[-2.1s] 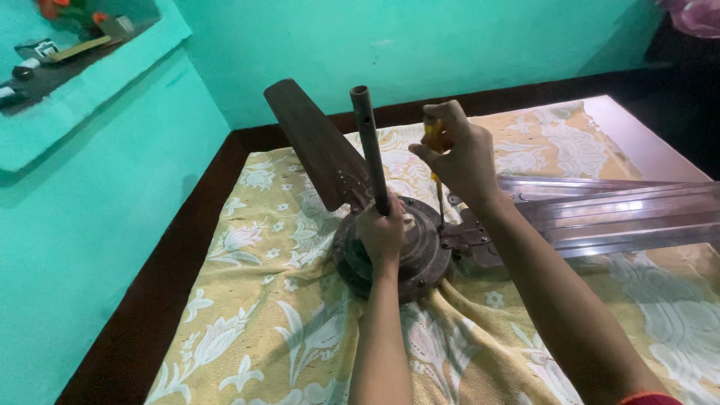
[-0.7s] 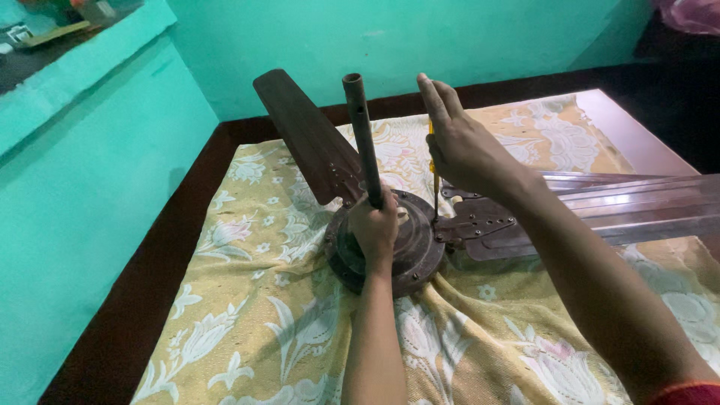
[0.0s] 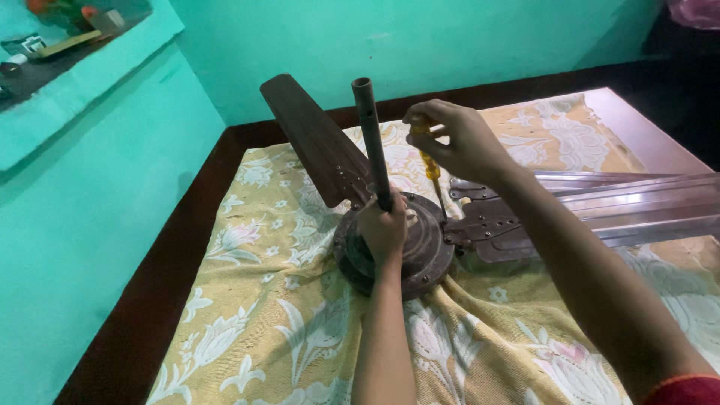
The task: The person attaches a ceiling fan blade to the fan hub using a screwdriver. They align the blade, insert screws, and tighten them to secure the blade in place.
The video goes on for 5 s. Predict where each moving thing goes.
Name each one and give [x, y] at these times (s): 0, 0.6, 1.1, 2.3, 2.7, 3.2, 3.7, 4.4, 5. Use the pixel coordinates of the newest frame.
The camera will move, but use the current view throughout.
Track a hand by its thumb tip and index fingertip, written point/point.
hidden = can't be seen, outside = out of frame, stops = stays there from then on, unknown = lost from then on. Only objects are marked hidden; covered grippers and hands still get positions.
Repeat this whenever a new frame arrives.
brown metal fan blade: [585, 178] [585, 178] [585, 178] [585, 178] [585, 178] [585, 178] [601, 203] [605, 193] [606, 197]
yellow-handled screwdriver: [432, 169] [452, 166] [439, 175] [496, 273] [545, 202] [595, 260] stops
left hand: [393, 184]/[404, 203] [393, 182]/[402, 199] [395, 186]/[403, 200] [395, 224]/[377, 218] [402, 219]/[380, 216] [414, 212]/[394, 212] [401, 207]/[385, 201] [407, 196]/[384, 196] [398, 197]/[372, 195]
right hand: [409, 138]/[408, 118] [450, 129]/[443, 112] [432, 134]/[427, 122] [509, 207]/[509, 211] [523, 201]/[523, 195] [511, 236]/[512, 232] [490, 196]/[494, 173] [478, 219]/[486, 193] [481, 212]/[496, 180]

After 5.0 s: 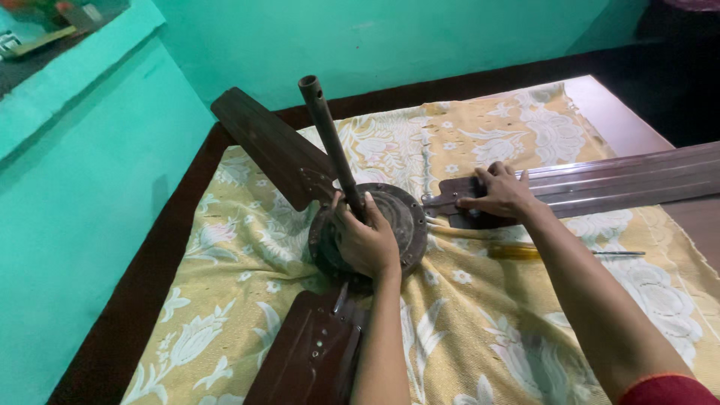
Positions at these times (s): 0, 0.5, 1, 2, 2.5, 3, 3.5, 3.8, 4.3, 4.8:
brown metal fan blade: [591, 187] [572, 195] [580, 195] [644, 213] [617, 179] [569, 150] [582, 108] [571, 112] [575, 112] [558, 110]
left hand: [366, 195]/[342, 194] [368, 194]/[347, 196] [369, 196]/[347, 194] [458, 233]/[467, 234] [418, 206]/[431, 210] [463, 202]/[468, 204] [425, 191]/[430, 199] [422, 188]/[430, 192] [427, 189]/[431, 189] [424, 188]/[431, 185]
right hand: [462, 206]/[479, 173] [467, 211]/[479, 179] [445, 219]/[439, 194] [484, 266]/[460, 234] [600, 193]/[650, 210] [576, 167]/[643, 151] [461, 234]/[446, 220] [464, 233]/[449, 216] [435, 227]/[430, 216] [434, 220]/[430, 208]

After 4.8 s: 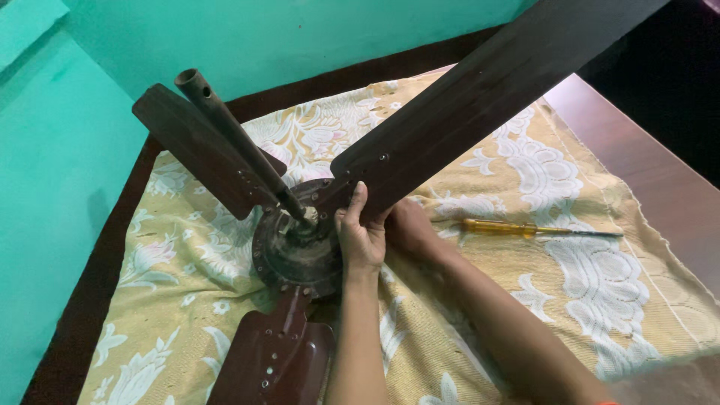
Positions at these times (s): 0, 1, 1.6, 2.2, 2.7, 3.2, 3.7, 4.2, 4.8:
brown metal fan blade: [489, 90] [516, 121] [577, 167] [533, 110] [521, 112] [526, 108] [524, 116] [529, 121] [531, 135]
left hand: [358, 188]/[366, 184] [403, 193]/[399, 207] [427, 230]/[426, 227] [413, 201]/[421, 195] [409, 194]/[416, 187] [405, 195]/[412, 186] [408, 197]/[408, 185] [419, 200]/[423, 193] [422, 202]/[422, 190]
right hand: [378, 218]/[373, 205] [505, 138]/[493, 130] [548, 152]/[527, 165] [525, 131]/[516, 121] [519, 135]/[493, 127] [461, 195]/[464, 177] [492, 172]/[484, 167] [508, 151]/[496, 148] [545, 145]/[532, 132]

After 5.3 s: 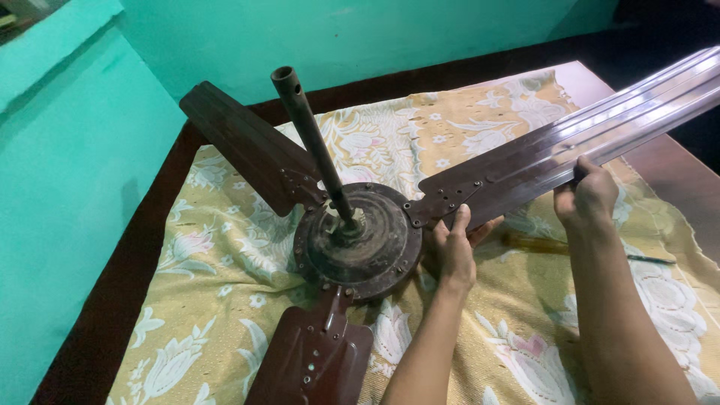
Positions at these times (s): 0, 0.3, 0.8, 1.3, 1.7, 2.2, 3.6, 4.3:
brown metal fan blade: [579, 143] [575, 149] [564, 144] [559, 140] [563, 142] [567, 141] [557, 143] [554, 142]
right hand: [586, 156]/[576, 150] [646, 165]/[681, 149] [411, 205]/[402, 198] [406, 203]/[397, 201] [401, 203]/[406, 199] [395, 202]/[418, 198] [404, 206]/[411, 199] [394, 197]/[420, 198]

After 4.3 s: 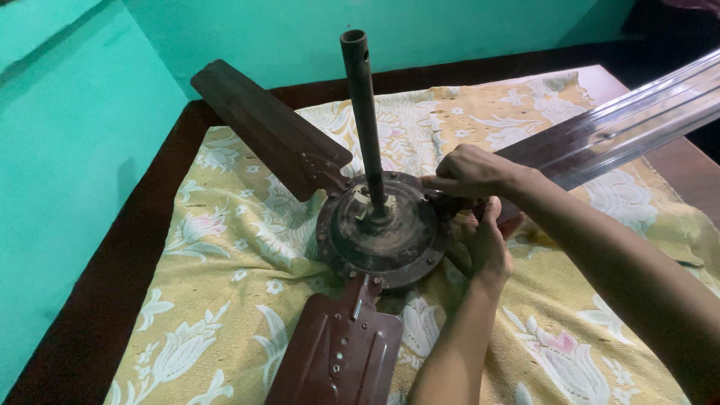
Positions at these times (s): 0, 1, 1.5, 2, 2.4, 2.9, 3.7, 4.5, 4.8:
brown metal fan blade: [596, 137] [602, 140] [602, 137] [602, 137] [601, 139] [615, 130] [620, 143] [611, 151] [609, 144]
left hand: [492, 197]/[495, 191] [490, 206]/[484, 201] [487, 205]/[487, 202] [492, 206]/[492, 203] [494, 205]/[493, 201] [489, 188]/[482, 178] [499, 206]/[493, 203] [503, 213]/[496, 197] [495, 213]/[491, 202]
right hand: [425, 186]/[450, 189] [457, 209]/[446, 206] [443, 209]/[451, 210] [446, 209]/[448, 200] [458, 210]/[449, 206] [505, 247]/[498, 238] [529, 220]/[519, 213] [473, 196]/[464, 182] [474, 199]/[462, 187]

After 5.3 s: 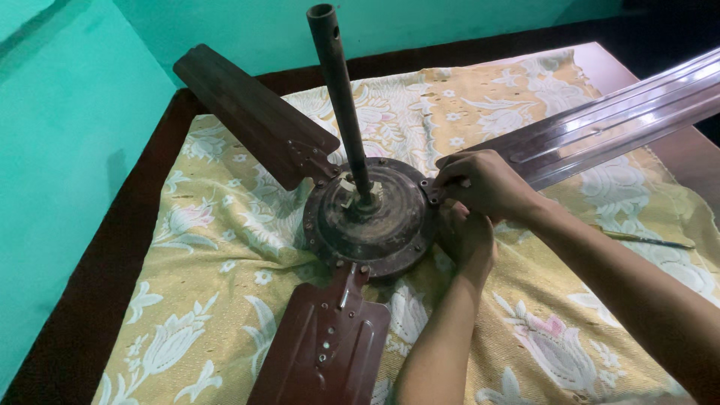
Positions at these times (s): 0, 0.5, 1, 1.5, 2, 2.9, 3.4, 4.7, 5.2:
left hand: [477, 198]/[477, 192] [471, 196]/[468, 191] [478, 200]/[472, 196] [474, 195]/[468, 192] [470, 187]/[463, 189] [472, 187]/[467, 184] [476, 189]/[477, 198] [475, 189]/[473, 181] [484, 186]/[483, 180]
right hand: [448, 191]/[435, 182] [435, 197]/[428, 191] [430, 188]/[434, 191] [421, 194]/[434, 189] [411, 188]/[441, 196] [432, 194]/[423, 187] [434, 194]/[426, 188] [421, 195]/[444, 197] [465, 160]/[453, 152]

